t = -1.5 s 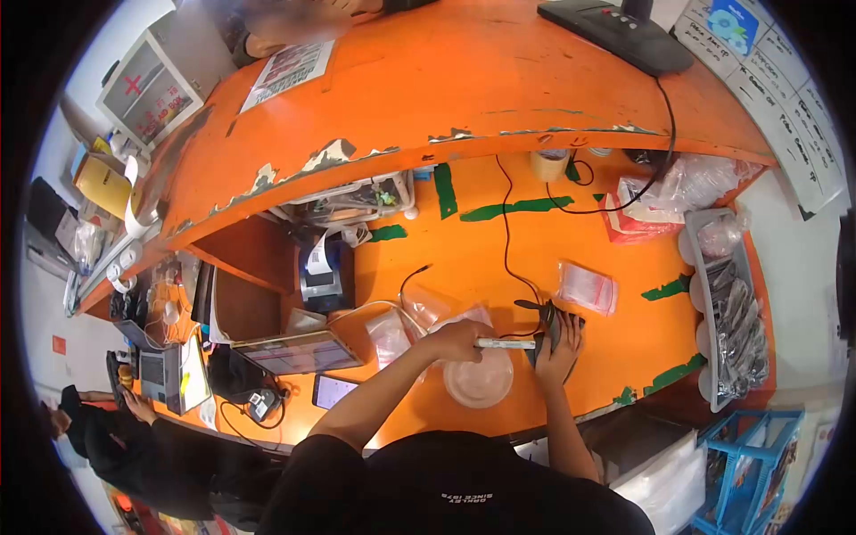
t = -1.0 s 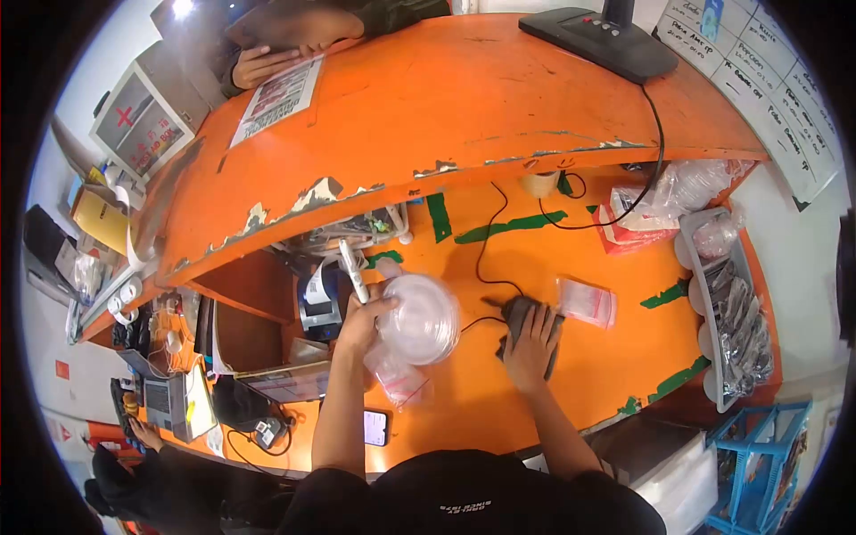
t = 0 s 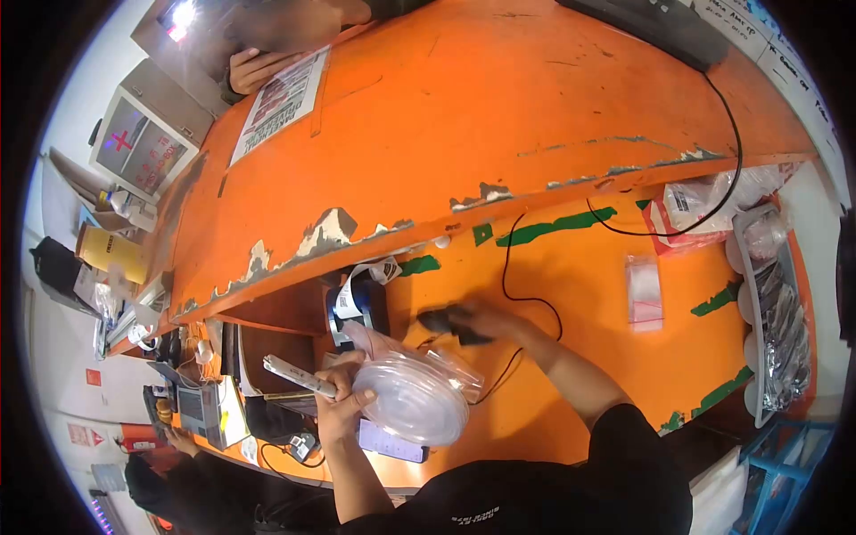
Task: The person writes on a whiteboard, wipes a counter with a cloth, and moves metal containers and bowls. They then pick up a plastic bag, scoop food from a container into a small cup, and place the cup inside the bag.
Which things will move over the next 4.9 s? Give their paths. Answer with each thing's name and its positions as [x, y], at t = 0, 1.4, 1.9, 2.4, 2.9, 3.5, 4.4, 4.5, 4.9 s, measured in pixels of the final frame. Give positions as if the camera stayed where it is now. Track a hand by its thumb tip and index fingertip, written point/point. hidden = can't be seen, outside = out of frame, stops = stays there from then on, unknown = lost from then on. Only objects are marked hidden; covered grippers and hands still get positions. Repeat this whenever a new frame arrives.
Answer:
dark grey cloth: [456, 324] [614, 374] [502, 384] [524, 352] [473, 317] [474, 336] [571, 373] [609, 380] [536, 403]
white-handled hand tool: [300, 377] [522, 345] [391, 276] [474, 336] [445, 331] [403, 270] [489, 285] [445, 265] [417, 281]
bagged stack of clear round lids: [411, 396] [506, 249] stops
thin black cable: [511, 297] [561, 315] [457, 306] [513, 307] [481, 344] [431, 309] [545, 296] [559, 338] [494, 350]
left hand: [377, 397]/[342, 397] [507, 365]/[505, 352] [415, 310]/[422, 311] [450, 365]/[439, 358] [422, 372]/[416, 365] [380, 316]/[375, 305] [501, 323]/[483, 309] [451, 298]/[427, 286] [424, 302]/[392, 291]
right hand: [459, 326]/[448, 315] [602, 373]/[626, 351] [494, 389]/[489, 368] [507, 357]/[514, 336] [455, 324]/[455, 303] [458, 342]/[453, 332] [579, 374]/[569, 359] [609, 380]/[608, 361] [528, 409]/[533, 384]

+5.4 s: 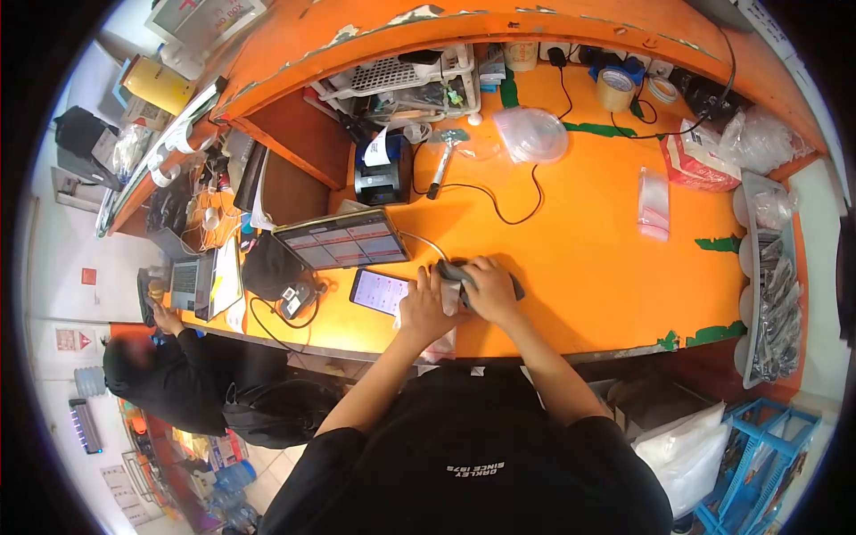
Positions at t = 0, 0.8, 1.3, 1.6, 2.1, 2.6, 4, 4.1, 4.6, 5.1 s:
dark grey cloth: [479, 281] [518, 281] [425, 337] [508, 303] [410, 303] [384, 315] [348, 340] [357, 339] [358, 367] [363, 397]
thick pack of pink zip bags: [436, 325] [385, 292] [524, 228] stops
smartphone with lit screen: [381, 293] [381, 293] [382, 296] [383, 296] [271, 282] [260, 295] [487, 253] [456, 262] [472, 258] [472, 258]
black device with white label: [297, 300] [297, 300] [297, 300] [297, 300] [297, 300] [297, 300] [297, 300] [297, 300] [304, 332] [306, 327]
left hand: [466, 316]/[432, 265] [374, 279]/[390, 252] [401, 310]/[408, 271] [380, 320]/[396, 287] [265, 312]/[256, 258] [252, 333]/[235, 281] [463, 279]/[443, 251] [399, 308]/[398, 285] [303, 357]/[301, 334] [304, 351]/[300, 332]
right hand: [469, 271]/[469, 252] [506, 291]/[509, 264] [432, 346]/[429, 327] [507, 305]/[514, 283] [413, 308]/[415, 295] [373, 319]/[376, 308] [354, 369]/[366, 344] [359, 347]/[372, 336] [356, 356]/[354, 345] [363, 401]/[366, 392]

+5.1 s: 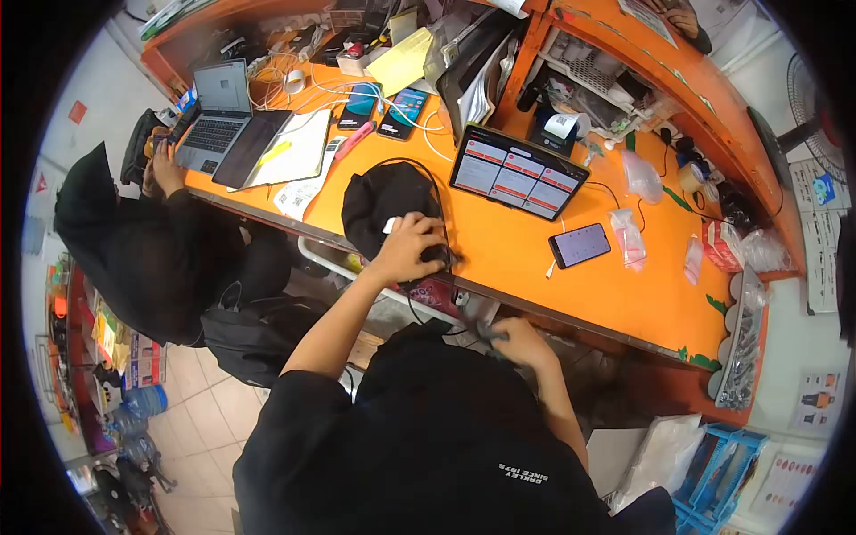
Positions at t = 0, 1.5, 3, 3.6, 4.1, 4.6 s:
dark grey cloth: [490, 334] [503, 417] [431, 479] [354, 455] hidden hidden
thick pack of pink zip bags: [627, 238] [624, 235] [468, 498] [366, 517] [296, 451] [248, 446]
black device with white label: [417, 241] [387, 209] hidden hidden hidden hidden
left hand: [438, 264]/[442, 240] [627, 262]/[647, 256] [463, 486]/[464, 503] [368, 507]/[355, 515] [278, 462]/[275, 453] [268, 460]/[267, 459]
right hand: [494, 338]/[492, 329] [499, 427]/[499, 425] [427, 481]/[427, 480] [355, 454]/[341, 451] [296, 452]/[293, 444] [247, 448]/[249, 437]

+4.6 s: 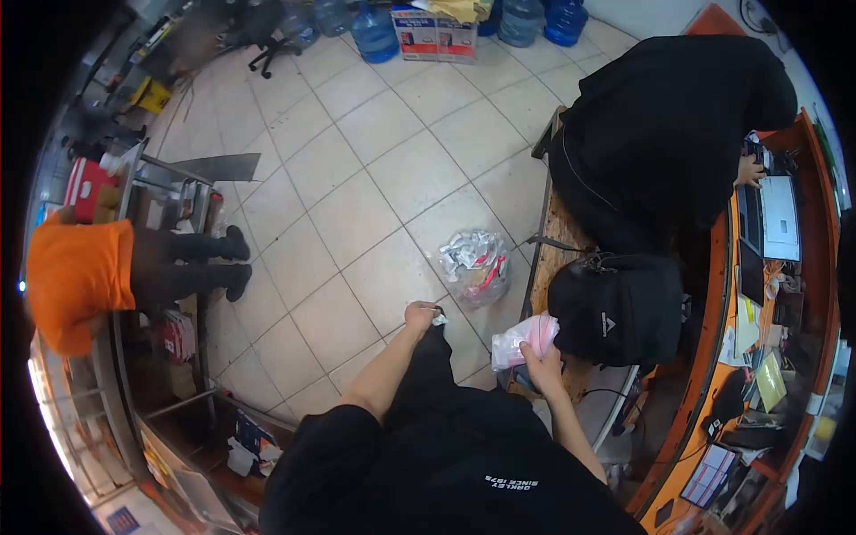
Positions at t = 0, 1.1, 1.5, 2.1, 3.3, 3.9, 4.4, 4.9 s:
dark grey cloth: hidden hidden hidden hidden [486, 15] outside hidden hidden
thick pack of pink zip bags: [524, 341] [517, 363] [522, 358] [504, 218] [478, 5] outside outside outside
clear plastic bag of trash: [475, 266] [475, 263] [477, 260] [446, 214] outside outside outside outside
left hand: [438, 307]/[433, 301] [470, 288]/[474, 274] [477, 265]/[473, 265] [433, 195]/[424, 198] outside outside outside outside
right hand: [523, 342]/[530, 334] [519, 360]/[520, 365] [521, 355]/[524, 360] [499, 219]/[506, 226] [476, 1]/[481, 8] outside outside outside

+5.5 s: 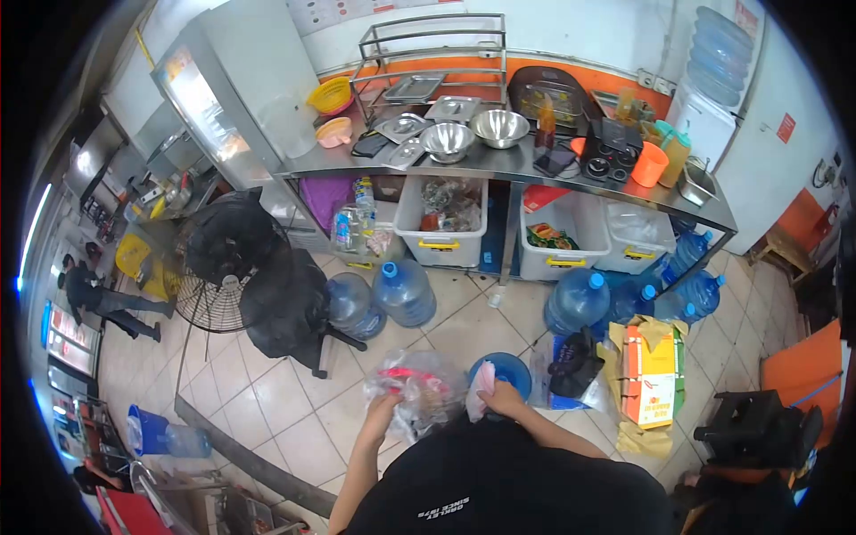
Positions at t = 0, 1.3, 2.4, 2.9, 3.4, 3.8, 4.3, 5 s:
thick pack of pink zip bags: [480, 391] [464, 356] [466, 229] [472, 238] [466, 227] [474, 229] [476, 230] [476, 237]
clear plastic bag of trash: [416, 393] [482, 296] [471, 279] stops
narrow steel pan lid: [405, 154] [405, 154] [405, 154] [383, 151] [401, 125] [400, 124] [392, 87] [399, 96]
square steel pan lid: [403, 127] [403, 127] [403, 127] [403, 127] [403, 127] [368, 92] [383, 67] [392, 88]
left hand: [397, 392]/[404, 396] [479, 257]/[477, 260] [392, 193]/[392, 199] [371, 170]/[373, 166] [394, 138]/[390, 143] [387, 133]/[383, 133] [386, 90]/[384, 94] [401, 96]/[397, 104]
right hand: [477, 390]/[491, 382] [459, 352]/[470, 365] [460, 228]/[471, 232] [465, 237]/[478, 245] [458, 227]/[470, 232] [463, 230]/[478, 237] [465, 230]/[481, 239] [461, 235]/[477, 246]

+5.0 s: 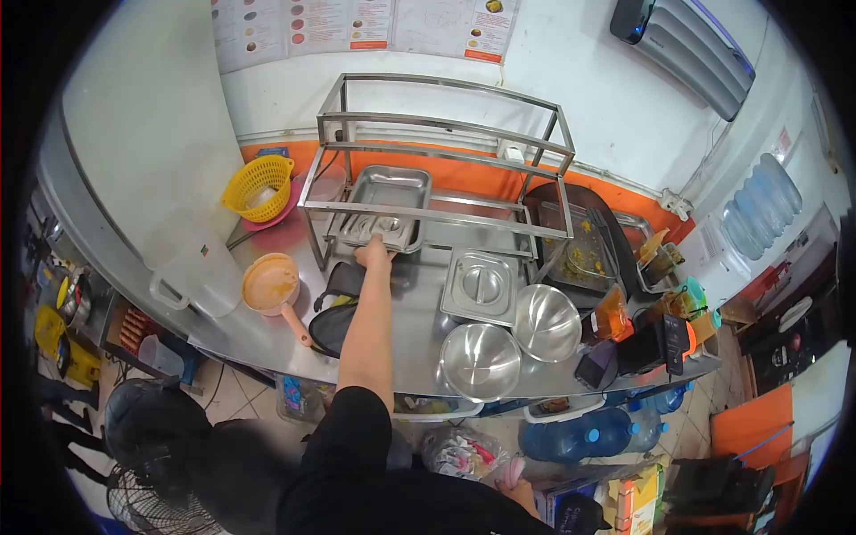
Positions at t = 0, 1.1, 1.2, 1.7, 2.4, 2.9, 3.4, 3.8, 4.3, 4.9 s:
thick pack of pink zip bags: [510, 473] [517, 449] [528, 443] [548, 433] [530, 430] [530, 428] [529, 427] [534, 427] [543, 444] [536, 431]
narrow steel pan lid: [379, 229] [359, 227] stops
square steel pan lid: [379, 234] [361, 233] stops
square steel pan lid: [480, 285] [475, 285] [461, 284] [418, 277] [420, 263] [416, 280] [424, 283] [447, 223] [438, 207] [451, 211]
square steel food pan: [479, 297] [474, 295] [460, 295] [429, 295] [429, 295] [420, 294] [428, 297] [449, 238] [437, 232] [449, 232]
left hand: [382, 229]/[371, 236] [450, 283]/[441, 283] [435, 284]/[427, 284] [422, 275]/[413, 265] [418, 265]/[412, 258] [385, 304]/[356, 315] [400, 302]/[403, 298] [420, 244]/[423, 241] [413, 211]/[413, 213] [445, 343]/[438, 346]
right hand: [496, 479]/[508, 478] [512, 456]/[523, 450] [523, 451]/[532, 444] [548, 438]/[552, 426] [530, 438]/[536, 426] [525, 437]/[534, 425] [521, 436]/[530, 427] [526, 436]/[537, 427] [536, 451]/[547, 448] [532, 438]/[545, 434]

